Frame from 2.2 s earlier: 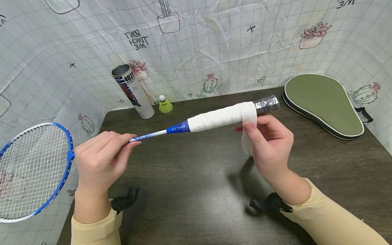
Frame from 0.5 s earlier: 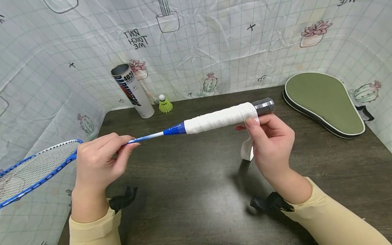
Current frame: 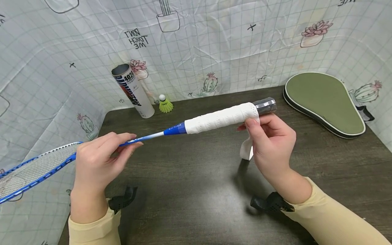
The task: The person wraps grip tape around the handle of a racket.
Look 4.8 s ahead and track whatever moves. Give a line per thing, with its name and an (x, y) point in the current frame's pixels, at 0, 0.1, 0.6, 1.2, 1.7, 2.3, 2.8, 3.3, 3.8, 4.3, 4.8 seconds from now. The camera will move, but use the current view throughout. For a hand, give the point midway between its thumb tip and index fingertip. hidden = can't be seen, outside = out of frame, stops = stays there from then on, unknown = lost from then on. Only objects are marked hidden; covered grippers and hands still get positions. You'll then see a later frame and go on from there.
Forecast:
blue and white badminton racket: (139, 140) (140, 138) (138, 134) (139, 136) (137, 136) (139, 138) (139, 138) (136, 139) (137, 139) (134, 131) (133, 134)
left hand: (143, 140) (141, 137) (138, 133) (140, 135) (139, 138) (140, 141) (140, 140) (139, 143) (139, 141) (136, 129) (136, 134)

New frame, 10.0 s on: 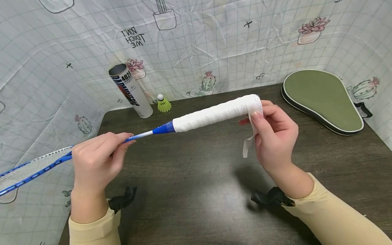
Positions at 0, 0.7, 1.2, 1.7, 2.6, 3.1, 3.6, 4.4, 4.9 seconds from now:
white grip tape: (254, 105) (250, 100) (250, 97) (250, 101) (252, 100) stops

